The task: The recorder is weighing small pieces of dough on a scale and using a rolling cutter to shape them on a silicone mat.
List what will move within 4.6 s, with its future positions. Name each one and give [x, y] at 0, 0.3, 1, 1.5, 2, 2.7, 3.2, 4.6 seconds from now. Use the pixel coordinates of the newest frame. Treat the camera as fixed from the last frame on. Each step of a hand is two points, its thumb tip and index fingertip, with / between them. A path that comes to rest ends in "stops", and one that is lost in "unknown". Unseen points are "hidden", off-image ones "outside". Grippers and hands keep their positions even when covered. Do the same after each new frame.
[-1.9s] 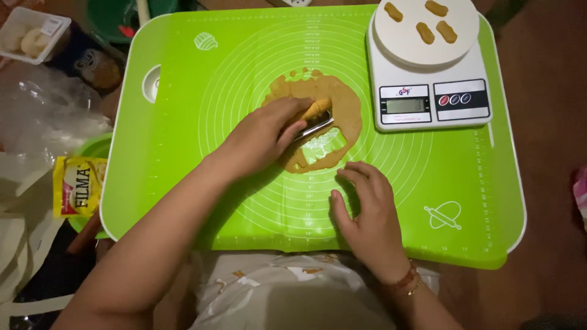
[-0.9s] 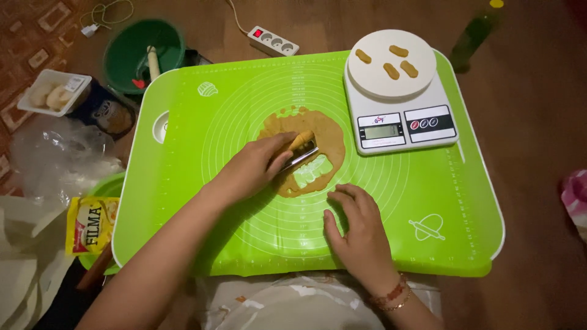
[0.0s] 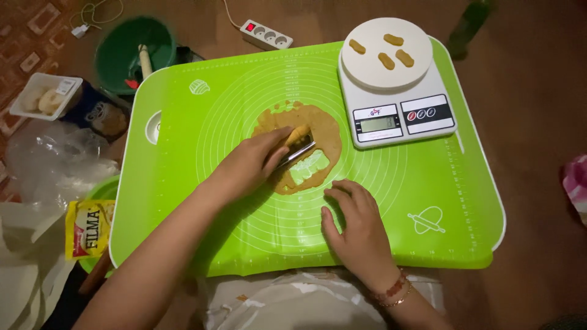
metal dough cutter with wooden handle: [293, 145] [294, 146] [288, 150] [278, 157] [262, 170] [199, 210] [196, 200] [220, 199]
left hand: [286, 151]/[290, 129] [284, 152]/[288, 130] [279, 158]/[284, 134] [268, 167]/[274, 140] [251, 180]/[256, 155] [191, 220]/[194, 193] [174, 190]/[197, 177] [214, 213]/[208, 190]
right hand: [324, 212]/[329, 192] [325, 213]/[330, 195] [327, 212]/[331, 196] [327, 212]/[330, 196] [327, 212]/[330, 196] [328, 215]/[330, 200] [321, 215]/[323, 197] [245, 224]/[233, 197]

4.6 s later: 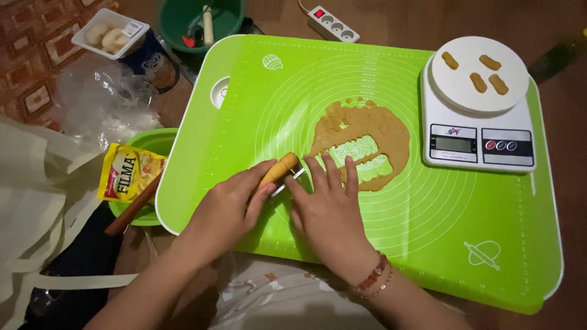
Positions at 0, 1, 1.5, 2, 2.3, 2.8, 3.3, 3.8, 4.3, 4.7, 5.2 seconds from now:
metal dough cutter with wooden handle: [280, 175] [269, 165] [241, 106] [245, 118] [243, 118] [244, 119] [270, 133] [314, 172] [315, 185] [319, 188] [281, 177]
small oblong dough piece: hidden [313, 192] [313, 192] [296, 207] [440, 135] [461, 65] stops
left hand: [272, 187]/[269, 163] [260, 174]/[262, 151] [219, 98]/[236, 87] [229, 110]/[243, 102] [226, 108]/[242, 100] [228, 111]/[242, 103] [253, 125]/[261, 115] [294, 172]/[305, 158] [294, 192]/[308, 177] [299, 194]/[309, 180] [262, 171]/[274, 165]
right hand: [295, 206]/[290, 176] [332, 188]/[324, 172] [316, 207]/[318, 193] [302, 207]/[306, 202] [444, 140]/[441, 130] [497, 33]/[496, 48] outside/[571, 166] [323, 238]/[323, 202] [309, 222]/[318, 196] [307, 222]/[318, 209] [364, 213]/[367, 192]

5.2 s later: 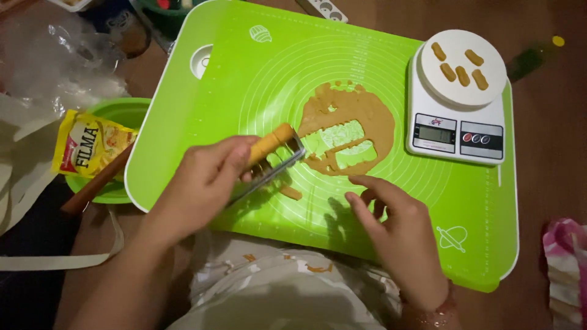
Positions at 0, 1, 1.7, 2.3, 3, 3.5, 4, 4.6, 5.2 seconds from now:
metal dough cutter with wooden handle: [266, 159] [252, 94] [253, 98] [252, 99] [254, 97] [258, 105] [256, 107] [263, 113] [279, 117]
small oblong dough piece: [290, 192] [345, 148] [345, 140] [465, 32] [447, 36] [447, 36] [437, 23] [465, 11] [412, 96]
left hand: [247, 151]/[258, 146] [231, 76]/[258, 78] [233, 82]/[259, 85] [233, 81]/[258, 85] [239, 81]/[265, 84] [242, 87]/[264, 90] [244, 93]/[266, 97] [251, 104]/[257, 102] [365, 158]/[382, 88]
right hand: [347, 200]/[350, 179] [355, 154]/[352, 142] [347, 158]/[361, 128] [484, 21]/[472, 21] [297, 199]/[289, 202] [489, 19]/[477, 9] [443, 36]/[437, 47] [474, 9]/outside [405, 105]/[423, 74]

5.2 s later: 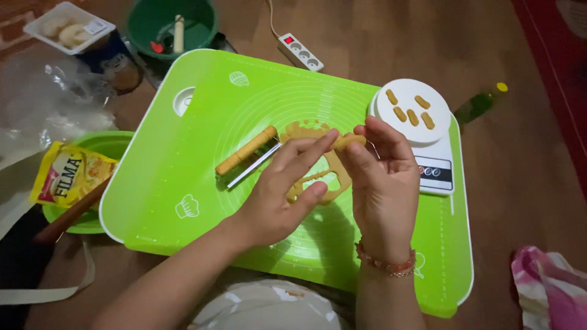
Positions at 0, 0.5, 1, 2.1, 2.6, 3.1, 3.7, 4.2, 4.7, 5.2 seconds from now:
metal dough cutter with wooden handle: [249, 157] [249, 157] [249, 157] [264, 141] [292, 169] [292, 200] [276, 204] [243, 234] [240, 229] [251, 216]
small oblong dough piece: [349, 142] [347, 150] [372, 117] [412, 83] stops
left hand: [324, 190]/[333, 134] [324, 187]/[335, 136] [298, 185]/[291, 124] [257, 155]/[256, 133] [271, 187]/[279, 152] [290, 214]/[292, 180] [280, 213]/[279, 190] [267, 224]/[258, 222] [270, 214]/[250, 228] [269, 217]/[252, 231]
right hand: [357, 146]/[370, 122] [354, 154]/[370, 130] [379, 118]/[393, 97] [382, 151]/[380, 142] [308, 184]/[297, 161] [303, 188]/[293, 169] [307, 200]/[285, 178] [290, 206]/[269, 190] [287, 205]/[266, 188] [288, 205]/[272, 187]

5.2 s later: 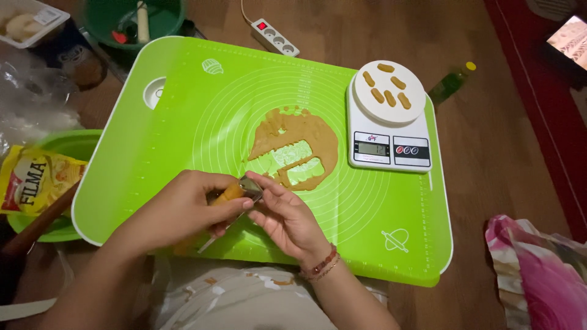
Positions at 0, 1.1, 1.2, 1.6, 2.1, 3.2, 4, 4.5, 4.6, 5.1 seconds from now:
metal dough cutter with wooden handle: [229, 204] [216, 189] [203, 177] [188, 175] [185, 166] stops
small oblong dough piece: hidden [265, 187] [273, 177] [274, 179] [402, 94] [412, 91] stops
left hand: [249, 204]/[233, 220] [225, 206]/[231, 200] [211, 179]/[205, 190] [193, 154]/[190, 167] [181, 146]/[196, 141] [181, 148]/[195, 141] [179, 141]/[196, 137] stops
right hand: [269, 192]/[251, 177] [277, 187]/[262, 179] [287, 177]/[267, 172] [308, 165]/[273, 162] [407, 98]/[419, 82] [423, 75]/[426, 75] [371, 202]/[366, 198] [380, 203]/[375, 202] stops

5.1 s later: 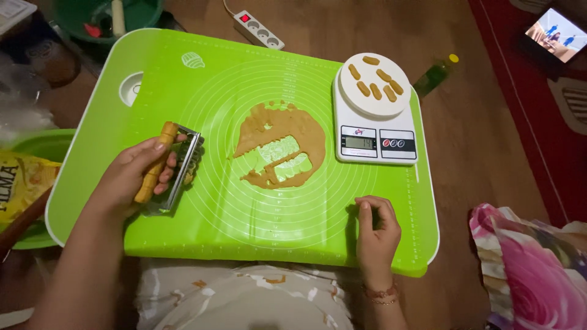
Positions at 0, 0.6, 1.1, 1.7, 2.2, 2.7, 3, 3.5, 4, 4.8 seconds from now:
metal dough cutter with wooden handle: [169, 167] [211, 176] [221, 179] [286, 178] [293, 185] [294, 185] [281, 190] [265, 187] [259, 186] [257, 187]
left hand: [163, 146]/[182, 140] [189, 137]/[208, 151] [195, 140]/[242, 147] [279, 205]/[280, 174] [286, 212]/[286, 182] [275, 202]/[280, 177] [265, 195]/[270, 171] [252, 176]/[255, 158] [253, 183]/[246, 161] [249, 197]/[238, 167]
right hand: [364, 203]/[360, 203] [259, 196]/[252, 176] [271, 193]/[256, 171] [269, 194]/[259, 183] [268, 195]/[256, 183] [277, 197]/[270, 180] [297, 195]/[276, 182] [280, 193]/[262, 183] [274, 196]/[262, 184] [281, 196]/[271, 175]

